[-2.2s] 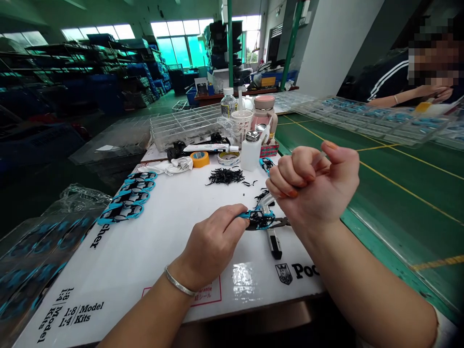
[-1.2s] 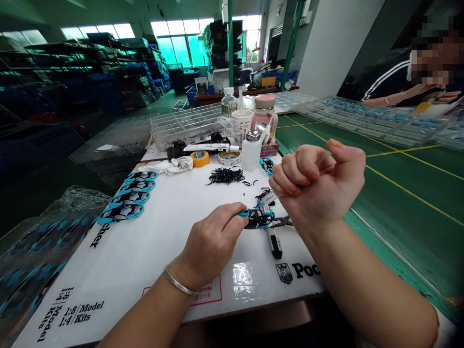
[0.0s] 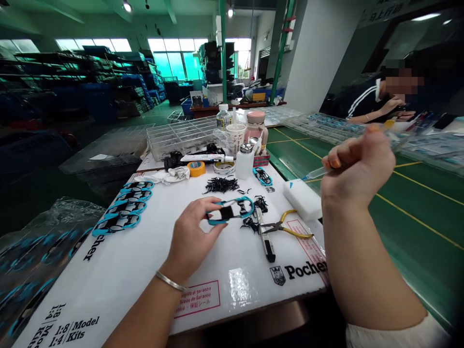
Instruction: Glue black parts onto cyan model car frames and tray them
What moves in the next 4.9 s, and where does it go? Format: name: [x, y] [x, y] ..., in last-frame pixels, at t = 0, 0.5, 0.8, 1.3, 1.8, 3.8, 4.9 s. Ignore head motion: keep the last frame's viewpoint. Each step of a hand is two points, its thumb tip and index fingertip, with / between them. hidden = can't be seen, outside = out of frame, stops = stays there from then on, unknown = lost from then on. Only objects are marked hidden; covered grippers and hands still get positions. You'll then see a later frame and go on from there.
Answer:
cyan model car frame: [231, 210] [188, 187] [190, 188] [195, 191] [189, 190] [211, 192] [205, 209]
glue syringe with blue tip: [319, 173] [312, 170] stops
small black plastic part: hidden hidden hidden [230, 219] [215, 204] hidden [211, 203]
left hand: [223, 220]/[220, 209] [191, 201]/[182, 192] [192, 201]/[184, 193] [196, 203]/[188, 195] [186, 199]/[185, 194] [209, 214]/[205, 198] [213, 215]/[201, 197]
right hand: [369, 129]/[357, 155] [321, 143]/[325, 139] [247, 206]/[243, 210] [236, 214]/[231, 220] [219, 204]/[216, 202] unknown

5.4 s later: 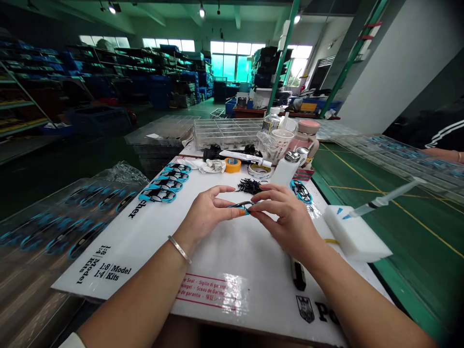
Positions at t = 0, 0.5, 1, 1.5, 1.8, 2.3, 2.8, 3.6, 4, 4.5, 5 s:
cyan model car frame: [242, 206] [242, 210] [248, 199] [247, 200] [249, 201] [249, 201] [250, 200] [235, 188] [221, 179] [235, 185] [258, 222]
small black plastic part: hidden hidden hidden hidden hidden hidden hidden hidden [282, 199] [280, 194] [273, 195]
left hand: [247, 210]/[236, 190] [244, 206]/[239, 192] [248, 207]/[234, 185] [250, 209]/[235, 185] [251, 211]/[236, 184] [252, 212]/[235, 183] [252, 212]/[234, 181] [226, 195]/[222, 182] [221, 189]/[223, 187] [232, 200]/[231, 185] [247, 231]/[255, 206]
right hand: [254, 209]/[249, 210] [262, 205]/[251, 210] [256, 202]/[256, 185] [252, 204]/[252, 192] [253, 203]/[252, 192] [252, 205]/[252, 191] [254, 203]/[252, 190] [285, 180]/[281, 176] [283, 200]/[283, 198] [282, 197]/[279, 196] [276, 195]/[274, 196]

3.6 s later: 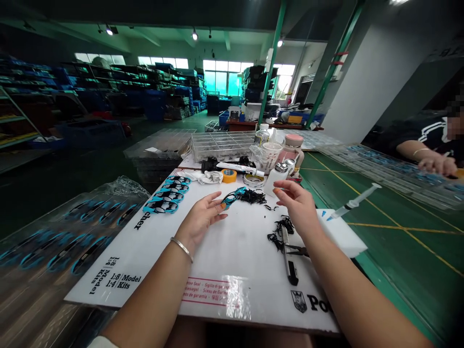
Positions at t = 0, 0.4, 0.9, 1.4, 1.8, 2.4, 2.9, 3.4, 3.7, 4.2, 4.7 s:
cyan model car frame: [233, 197] [221, 190] [234, 194] [255, 227] [258, 234] [255, 218] [254, 216] [257, 218] stops
small black plastic part: hidden [275, 205] [273, 201] [267, 202] [253, 213] [257, 206] [255, 206] hidden hidden hidden hidden
left hand: [225, 203]/[221, 192] [221, 199]/[222, 196] [232, 208]/[230, 194] [246, 235]/[252, 213] [248, 239]/[261, 220] [244, 223]/[258, 208] [243, 219]/[258, 208] [246, 223]/[262, 214] stops
right hand: [275, 189]/[273, 185] [276, 206]/[276, 204] [275, 204]/[272, 203] [269, 202]/[267, 203] [255, 211]/[253, 211] [260, 206]/[257, 207] [259, 207]/[256, 208] [261, 213]/[258, 211] [260, 212]/[258, 213] [264, 203]/[259, 202] [260, 208]/[261, 212]

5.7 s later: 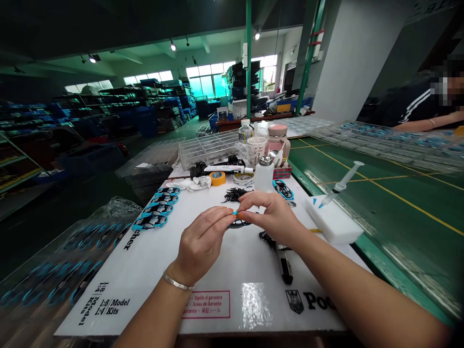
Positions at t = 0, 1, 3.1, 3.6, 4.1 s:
cyan model car frame: [238, 218] [241, 220] outside outside hidden
left hand: [228, 225]/[238, 217] [227, 226]/[239, 219] outside outside [155, 285]/[168, 279]

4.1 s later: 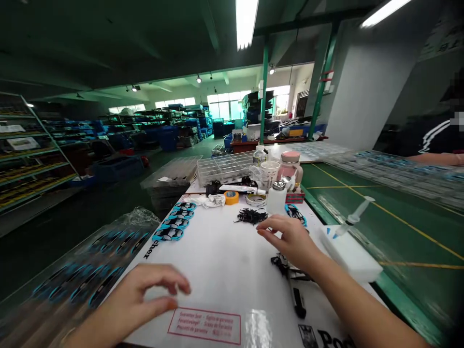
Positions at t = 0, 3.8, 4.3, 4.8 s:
plastic-wrapped drink cup with straw: [269, 174] hidden hidden [255, 266]
right hand: [262, 229]/[257, 233] [278, 217]/[275, 217] stops

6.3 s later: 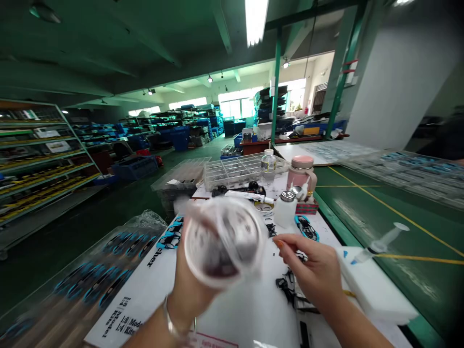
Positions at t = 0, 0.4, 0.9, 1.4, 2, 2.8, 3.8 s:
plastic-wrapped drink cup with straw: hidden [267, 169] [274, 181] stops

